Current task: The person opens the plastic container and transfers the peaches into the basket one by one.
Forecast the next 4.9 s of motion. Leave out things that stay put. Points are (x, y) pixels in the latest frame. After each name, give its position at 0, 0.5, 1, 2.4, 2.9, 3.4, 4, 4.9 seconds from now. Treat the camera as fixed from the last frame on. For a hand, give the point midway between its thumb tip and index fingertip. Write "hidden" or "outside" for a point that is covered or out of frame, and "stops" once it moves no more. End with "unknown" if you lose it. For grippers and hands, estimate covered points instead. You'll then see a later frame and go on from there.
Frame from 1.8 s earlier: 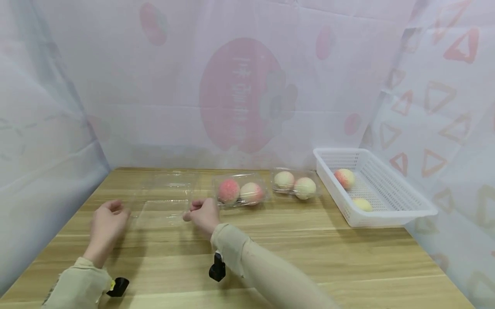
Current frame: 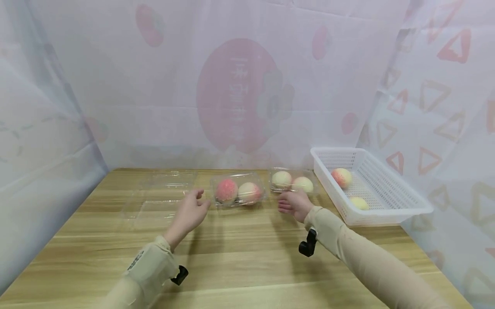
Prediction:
clear plastic clamshell container: (238, 191) (238, 191) (239, 192) (240, 203) (241, 218) (236, 224) (232, 225) (231, 224)
cream peach with a pink blush: (249, 193) (249, 193) (250, 193) (252, 208) (255, 222) (249, 230) (244, 230) (244, 229)
pink peach: (226, 191) (226, 191) (227, 191) (229, 201) (230, 215) (223, 222) (219, 223) (218, 221)
left hand: (201, 195) (202, 196) (207, 201) (204, 209) (204, 225) (198, 231) (193, 232) (193, 232)
right hand: (272, 196) (262, 196) (258, 195) (262, 211) (265, 227) (260, 232) (256, 232) (256, 232)

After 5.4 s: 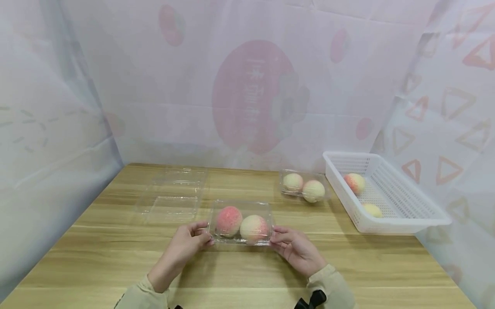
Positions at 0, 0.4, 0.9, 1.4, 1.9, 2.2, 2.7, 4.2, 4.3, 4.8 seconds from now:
left hand: (203, 230) (204, 229) (201, 225) (203, 222) (207, 224) (209, 226) (210, 230) (215, 228) stops
right hand: (265, 232) (265, 232) (276, 220) (258, 210) (245, 216) (239, 222) (235, 230) stops

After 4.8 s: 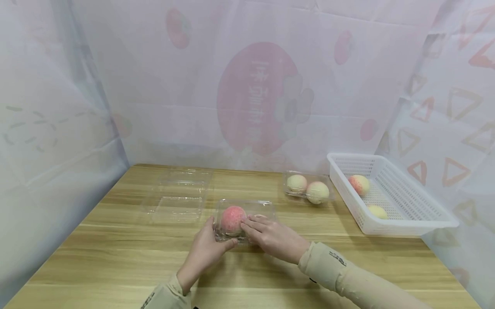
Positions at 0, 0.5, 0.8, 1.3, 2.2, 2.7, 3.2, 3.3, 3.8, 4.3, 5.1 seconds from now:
right hand: (241, 230) (240, 230) (238, 230) (237, 227) (236, 226) (238, 226) (237, 226) (239, 222) (240, 208) (240, 204) (239, 198)

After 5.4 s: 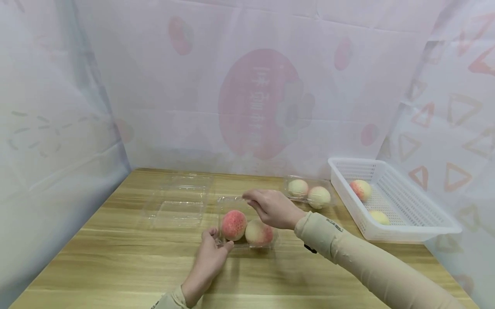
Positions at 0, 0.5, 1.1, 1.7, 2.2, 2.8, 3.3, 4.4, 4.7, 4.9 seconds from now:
right hand: (239, 200) (239, 195) (244, 190) (244, 196) (247, 199) (247, 204) (249, 217) (243, 228) stops

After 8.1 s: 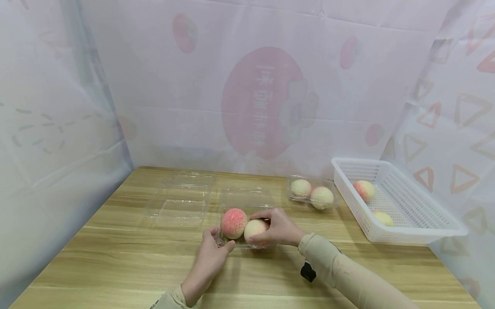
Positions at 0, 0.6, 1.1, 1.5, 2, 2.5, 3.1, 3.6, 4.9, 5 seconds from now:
cream peach with a pink blush: (258, 233) (258, 232) (257, 232) (257, 231) (258, 229) (259, 227) (259, 225) (262, 223) (286, 212) (289, 211)
right hand: (242, 229) (242, 228) (243, 226) (243, 225) (243, 224) (244, 222) (244, 220) (247, 218) (273, 206) (276, 205)

